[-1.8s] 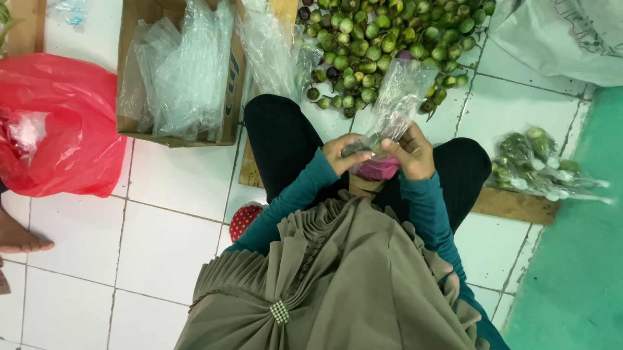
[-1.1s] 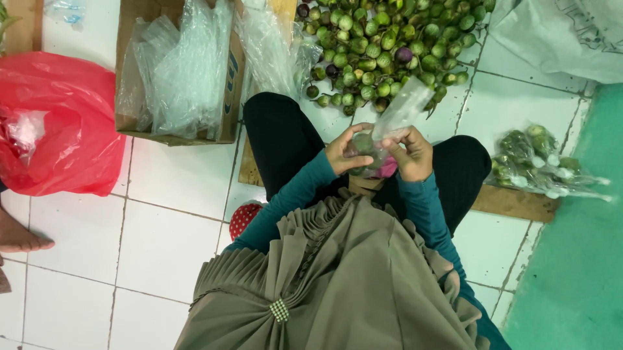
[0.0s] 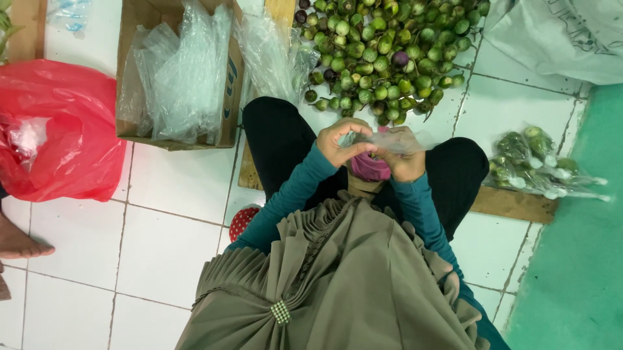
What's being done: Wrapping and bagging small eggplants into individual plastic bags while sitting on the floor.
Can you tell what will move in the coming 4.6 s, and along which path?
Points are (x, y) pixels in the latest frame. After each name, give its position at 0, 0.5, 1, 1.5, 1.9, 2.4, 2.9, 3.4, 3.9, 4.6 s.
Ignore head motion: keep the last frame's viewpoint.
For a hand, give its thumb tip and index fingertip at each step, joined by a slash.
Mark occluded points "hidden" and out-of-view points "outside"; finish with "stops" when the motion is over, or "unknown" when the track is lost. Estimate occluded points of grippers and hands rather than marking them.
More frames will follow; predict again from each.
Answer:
clear plastic bag of small eggplants: (378, 142) (378, 139) (381, 139) (369, 144) (375, 153) (378, 159) (373, 172) (372, 187) (375, 171) (390, 171)
left hand: (373, 146)/(370, 131) (361, 128)/(364, 129) (364, 129)/(366, 129) (376, 166)/(378, 130) (380, 163)/(376, 174) (378, 171)/(375, 173) (369, 162)/(366, 168) (365, 181)/(372, 178) (375, 156)/(381, 144) (389, 162)/(382, 159)
right hand: (369, 145)/(381, 139) (378, 144)/(386, 140) (386, 138)/(394, 122) (369, 144)/(367, 138) (404, 134)/(404, 127) (384, 142)/(387, 137) (380, 169)/(373, 151) (379, 185)/(376, 185) (378, 159)/(375, 161) (390, 159)/(391, 156)

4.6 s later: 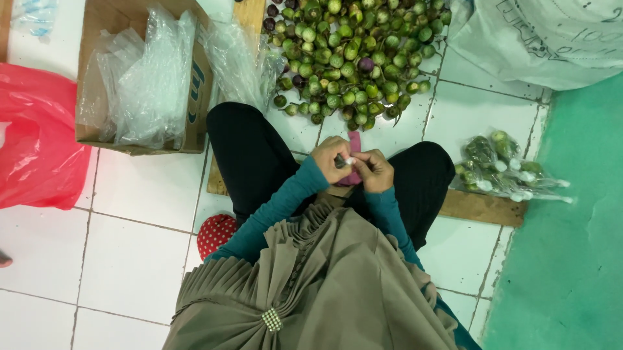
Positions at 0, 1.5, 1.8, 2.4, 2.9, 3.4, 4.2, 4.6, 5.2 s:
clear plastic bag of small eggplants: (348, 167) (434, 180) (483, 194) (559, 159) (509, 162) (500, 155) stops
pink patterned cloth: (352, 160) (352, 160) (352, 160) (352, 160) (352, 160) (352, 160) (356, 153) (339, 164) (323, 176)
left hand: (353, 161)/(345, 158) (417, 167)/(428, 163) (461, 180)/(482, 170) (526, 160)/(561, 140) (473, 167)/(482, 162) (416, 132)/(430, 126) (347, 135)/(350, 132) (333, 143)/(336, 139) (317, 140)/(321, 134)
right hand: (354, 158)/(355, 154) (434, 169)/(438, 163) (487, 174)/(493, 167) (580, 148)/(581, 141) (531, 166)/(536, 157) (448, 134)/(446, 126) (361, 161)/(364, 154) (357, 155)/(363, 147) (340, 174)/(345, 171)

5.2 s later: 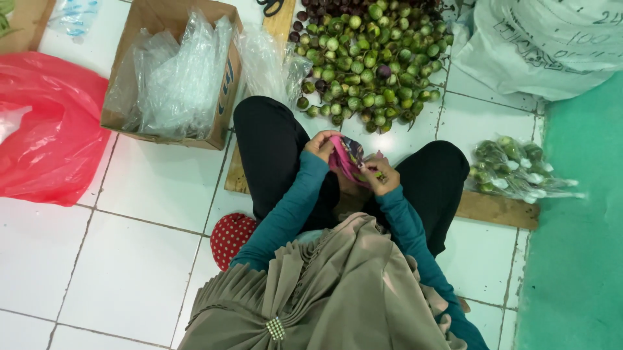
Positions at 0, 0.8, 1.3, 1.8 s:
pink patterned cloth: (349, 159) (382, 153) (377, 132) (390, 129)
left hand: (336, 137)/(340, 132) (364, 155)/(377, 144) (373, 126)/(371, 131) (346, 113)/(346, 113)
right hand: (359, 167)/(363, 164) (385, 145)/(387, 142) (368, 166)/(371, 160) (387, 146)/(388, 131)

